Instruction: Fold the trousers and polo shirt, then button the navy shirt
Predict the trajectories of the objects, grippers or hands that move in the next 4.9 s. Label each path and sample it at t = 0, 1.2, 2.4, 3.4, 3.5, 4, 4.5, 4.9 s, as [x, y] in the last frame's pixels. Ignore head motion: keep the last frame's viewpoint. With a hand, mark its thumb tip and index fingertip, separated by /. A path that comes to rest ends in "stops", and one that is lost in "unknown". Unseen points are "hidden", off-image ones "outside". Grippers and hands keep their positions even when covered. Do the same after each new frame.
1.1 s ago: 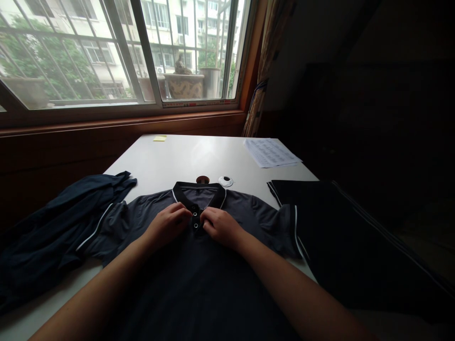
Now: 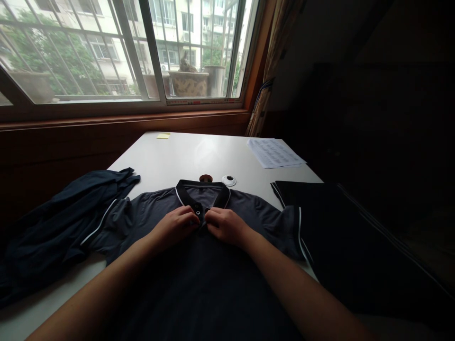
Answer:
right hand: [210, 225]/[206, 224] [206, 225]/[209, 216] [205, 225]/[208, 220] [206, 224]/[206, 221] stops

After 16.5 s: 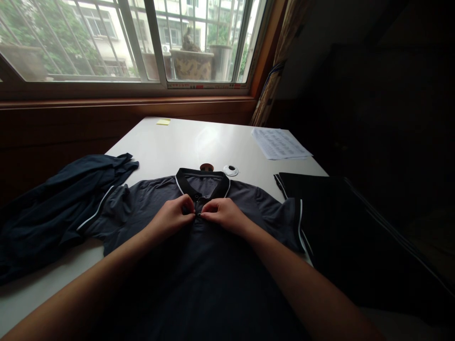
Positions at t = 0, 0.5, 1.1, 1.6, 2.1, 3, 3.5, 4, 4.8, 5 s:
left hand: [194, 215]/[194, 213] [197, 215]/[195, 213] [193, 209]/[193, 208] [197, 214]/[198, 209] [198, 215]/[199, 211] [193, 211]/[197, 209] [190, 208]/[194, 202] [192, 210]/[199, 201] [190, 208]/[199, 196] [190, 207]/[198, 196]
right hand: [202, 215]/[201, 216] [203, 215]/[201, 215] [203, 211]/[204, 211] [204, 212]/[206, 211] [203, 216]/[205, 209] [206, 212]/[204, 209] [203, 218]/[198, 217] [203, 223]/[198, 221] [203, 218]/[195, 213] [204, 211]/[198, 198]

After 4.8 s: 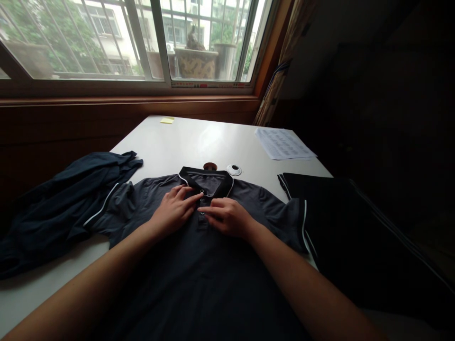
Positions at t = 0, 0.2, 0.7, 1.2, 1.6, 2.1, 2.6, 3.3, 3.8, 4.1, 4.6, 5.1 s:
left hand: [193, 206]/[203, 195] [194, 206]/[202, 194] [196, 207]/[205, 198] [199, 207]/[207, 200] [199, 205]/[203, 203] [198, 202]/[200, 204] [200, 202]/[198, 198] [202, 201]/[197, 200] [201, 201]/[197, 200] [201, 200]/[196, 199] stops
right hand: [207, 217]/[199, 212] [208, 209]/[202, 197] [213, 203]/[210, 202] [217, 201]/[213, 199] [209, 200]/[216, 201] [212, 198]/[215, 195] [208, 202]/[209, 191] [208, 202]/[205, 192] [208, 201]/[204, 192] [205, 204]/[201, 193] [205, 205]/[201, 193] [210, 204]/[201, 192]

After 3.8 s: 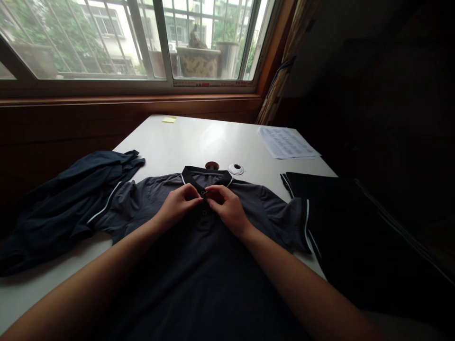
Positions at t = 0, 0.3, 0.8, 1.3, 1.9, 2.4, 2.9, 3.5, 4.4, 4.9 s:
right hand: [210, 200]/[206, 191] [207, 203]/[203, 192] [207, 203]/[203, 192] [212, 203]/[203, 191] [213, 201]/[206, 190] [210, 201]/[206, 190] [208, 202]/[206, 202] [206, 203]/[206, 203] [206, 202]/[206, 203] [212, 197]/[209, 198]

